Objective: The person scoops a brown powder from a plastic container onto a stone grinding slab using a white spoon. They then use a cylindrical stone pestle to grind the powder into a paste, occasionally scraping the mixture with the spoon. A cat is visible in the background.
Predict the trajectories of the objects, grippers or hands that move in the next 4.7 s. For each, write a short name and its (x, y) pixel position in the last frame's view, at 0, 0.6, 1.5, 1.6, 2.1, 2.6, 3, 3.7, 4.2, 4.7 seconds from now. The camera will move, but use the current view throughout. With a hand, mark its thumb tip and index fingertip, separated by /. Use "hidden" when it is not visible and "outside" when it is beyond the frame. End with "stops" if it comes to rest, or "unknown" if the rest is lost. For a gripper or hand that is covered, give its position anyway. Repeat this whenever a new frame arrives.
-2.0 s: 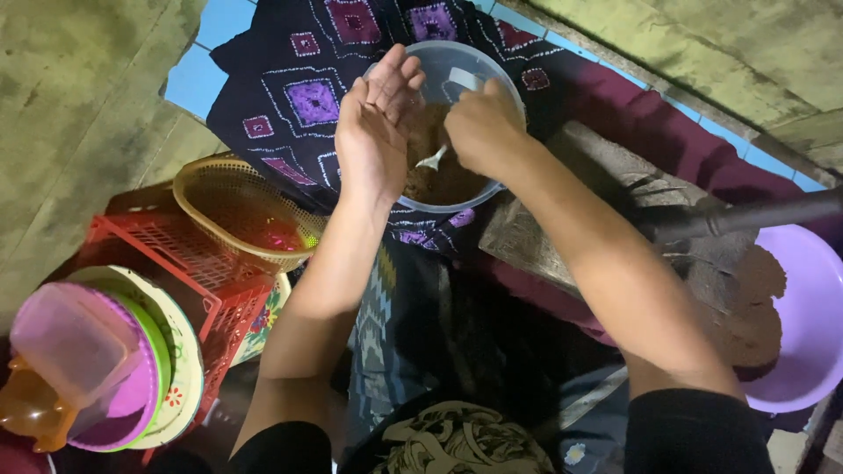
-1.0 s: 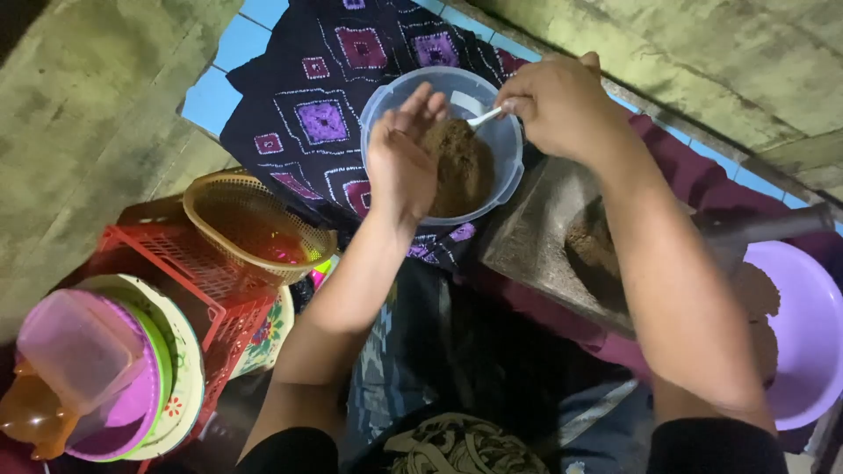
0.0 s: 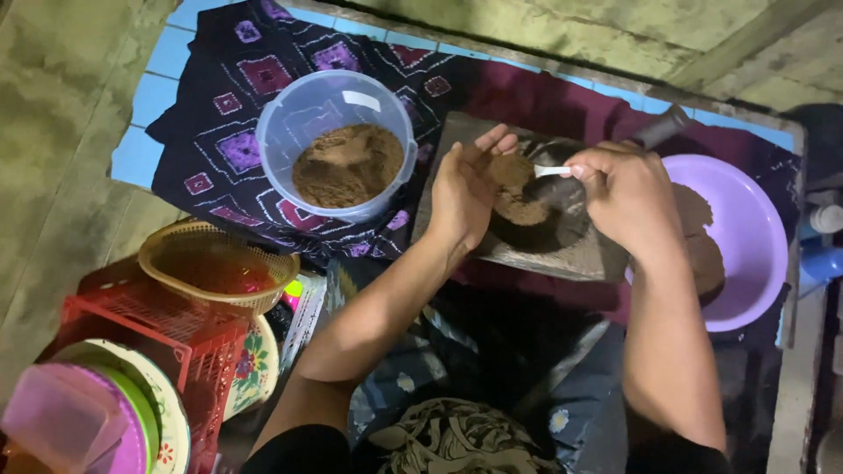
white plastic spoon: (551, 170) (578, 189) (435, 138) (394, 133) (344, 144) (339, 157) (349, 117) (406, 109) (566, 175) (578, 186)
left hand: (459, 147)/(500, 127) (516, 153)/(542, 144) (321, 115)/(362, 93) (267, 115)/(310, 88) (235, 115)/(265, 87) (231, 116)/(261, 88) (220, 120)/(243, 85) (330, 115)/(372, 90) (485, 135)/(513, 118) (501, 148)/(535, 139)
right hand: (573, 165)/(568, 174) (625, 208)/(606, 199) (476, 135)/(462, 133) (424, 125)/(419, 129) (363, 139)/(369, 148) (359, 140)/(360, 147) (358, 100)/(354, 109) (422, 88)/(419, 102) (591, 172)/(584, 176) (615, 205)/(603, 190)

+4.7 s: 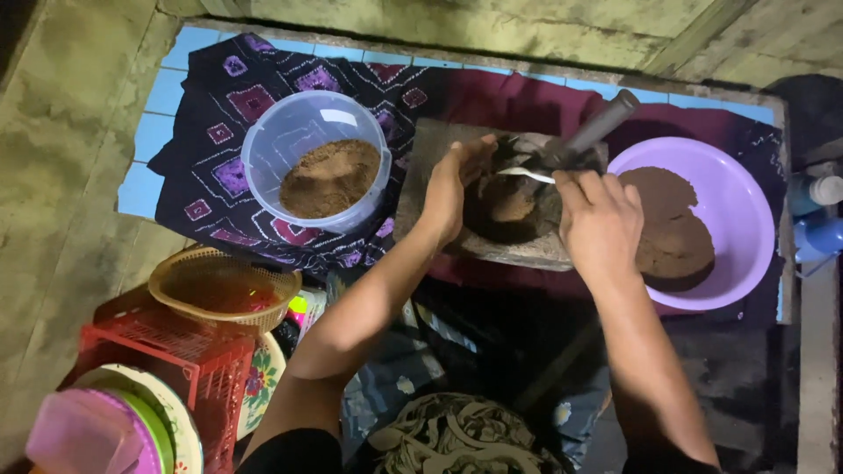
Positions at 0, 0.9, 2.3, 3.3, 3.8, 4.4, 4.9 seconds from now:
white plastic spoon: (535, 175) (541, 172) (542, 178) (435, 138) (332, 162) (339, 155) (339, 155)
left hand: (459, 146)/(492, 136) (466, 153)/(486, 130) (478, 155)/(481, 152) (296, 130)/(326, 102) (243, 147)/(248, 122) (463, 156)/(469, 140) (506, 156)/(502, 143)
right hand: (571, 190)/(558, 177) (579, 190)/(562, 180) (571, 189)/(565, 182) (452, 135)/(441, 134) (330, 150)/(316, 131) (616, 150)/(634, 117) (566, 127)/(577, 117)

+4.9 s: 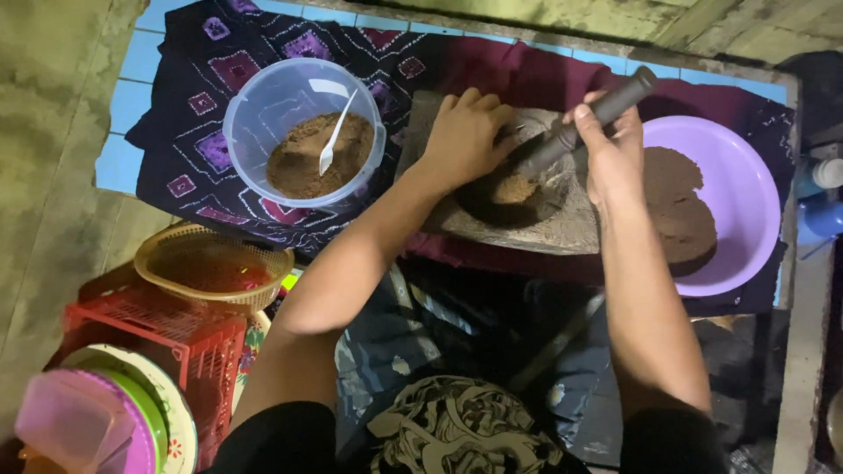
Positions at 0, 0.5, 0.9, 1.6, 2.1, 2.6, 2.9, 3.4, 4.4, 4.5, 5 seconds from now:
dark cylindrical pestle: (580, 128) (556, 165) (606, 185) (563, 202) (575, 217) (584, 208) (561, 201) (580, 208) (559, 214) (561, 216) (571, 215)
left hand: (513, 139)/(508, 125) (482, 131)/(479, 128) (454, 128)/(449, 131) (453, 139)/(455, 144) (453, 139)/(460, 142) (452, 136)/(454, 145) (453, 137)/(456, 145) (452, 130)/(458, 142) (463, 135)/(467, 145) (463, 135)/(470, 142) (457, 137)/(472, 136)
right hand: (578, 108)/(591, 97) (532, 146)/(545, 148) (606, 148)/(612, 171) (553, 179)/(563, 199) (573, 191)/(582, 211) (585, 184)/(593, 209) (548, 176)/(561, 198) (577, 179)/(589, 195) (544, 197)/(554, 221) (543, 189)/(559, 216) (571, 185)/(577, 218)

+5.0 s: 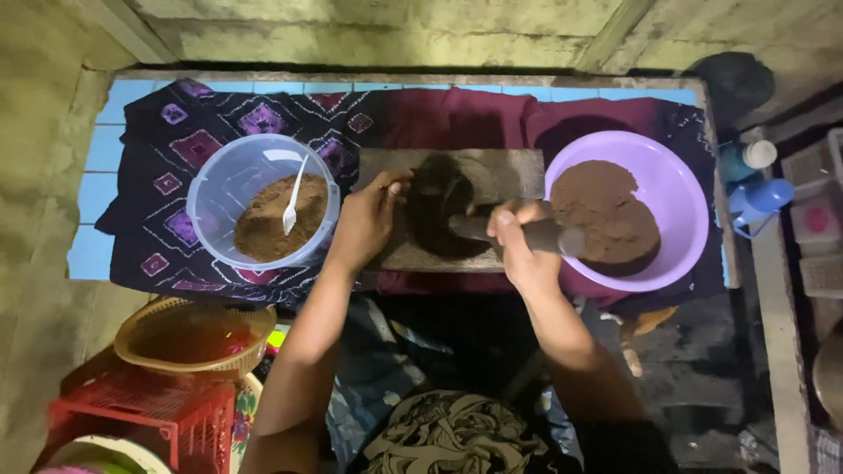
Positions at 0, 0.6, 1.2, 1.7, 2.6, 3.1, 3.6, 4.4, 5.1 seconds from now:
dark cylindrical pestle: (514, 233) (507, 236) (513, 242) (507, 250) (505, 253) (497, 256) (504, 238) (486, 227) (508, 221)
right hand: (501, 210)/(512, 237) (493, 217)/(509, 241) (499, 221)/(510, 243) (492, 230)/(501, 255) (498, 236)/(510, 262) (483, 240)/(496, 263) (487, 225)/(499, 246) (472, 204)/(484, 230) (497, 194)/(511, 220)

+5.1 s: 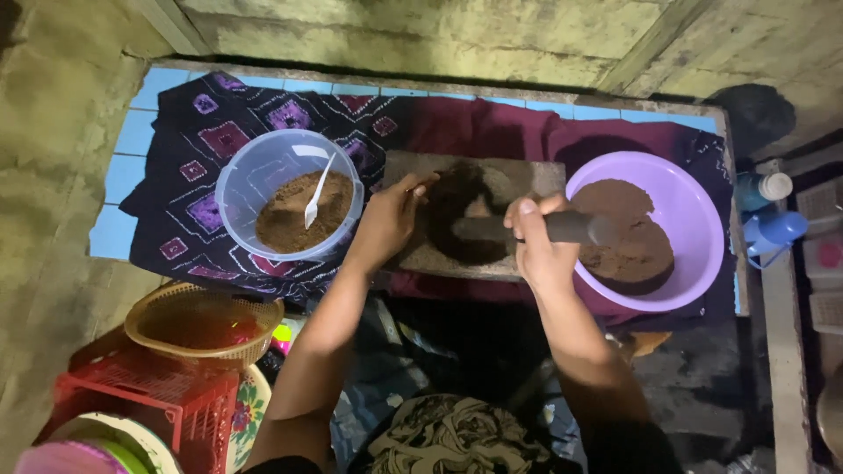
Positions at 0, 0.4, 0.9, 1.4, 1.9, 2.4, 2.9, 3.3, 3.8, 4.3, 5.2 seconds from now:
dark cylindrical pestle: (532, 228) (530, 233) (556, 253) (534, 224) (543, 233) (541, 256) (527, 220) (532, 225) (522, 218) stops
left hand: (425, 182)/(439, 181) (425, 187)/(438, 185) (426, 187)/(441, 181) (424, 186)/(441, 177) (423, 185)/(438, 179) (424, 185)/(434, 184) (428, 189)/(433, 191) (426, 192)/(426, 196) (423, 191)/(425, 193) (425, 190)/(433, 187) (424, 186)/(436, 186)
right hand: (523, 201)/(535, 227) (512, 209)/(524, 228) (537, 228)/(551, 244) (536, 201)/(539, 216) (528, 203)/(536, 228) (528, 237)/(540, 254) (511, 205)/(526, 219) (540, 200)/(547, 215) (512, 196)/(520, 205) (511, 200)/(519, 218) (515, 193)/(524, 209)

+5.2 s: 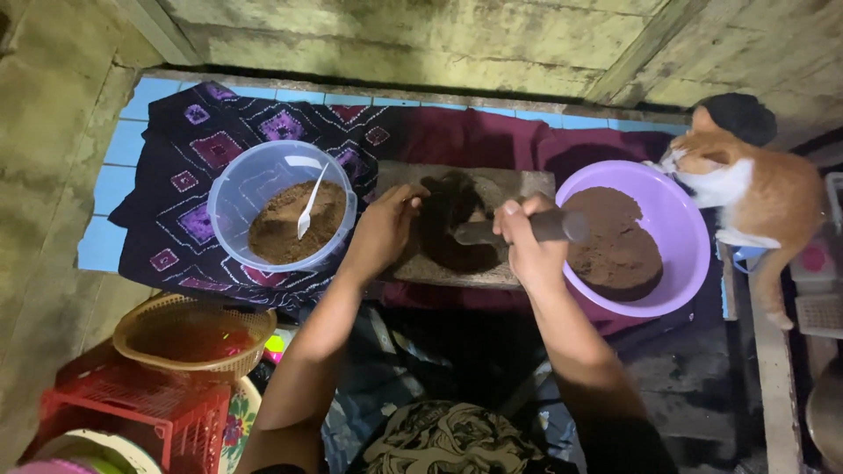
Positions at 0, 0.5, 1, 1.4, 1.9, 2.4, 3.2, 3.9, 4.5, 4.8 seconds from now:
dark cylindrical pestle: (519, 229) (516, 238) (509, 225) (516, 241) (517, 221) (521, 235) (511, 200) (465, 157) stops
left hand: (418, 196)/(429, 196) (416, 196)/(431, 192) (416, 197)/(430, 194) (417, 197)/(430, 195) (415, 194)/(428, 197) (413, 197)/(428, 192) (416, 197)/(425, 200) (437, 175)/(436, 163) (486, 130)/(464, 113) (494, 139)/(470, 120)
right hand: (507, 202)/(517, 218) (502, 212)/(507, 240) (490, 200)/(496, 223) (493, 214)/(499, 246) (505, 199)/(515, 223) (503, 212)/(511, 228) (497, 180)/(507, 185) (488, 159)/(483, 141) (540, 200)/(540, 178) (541, 199)/(540, 180)

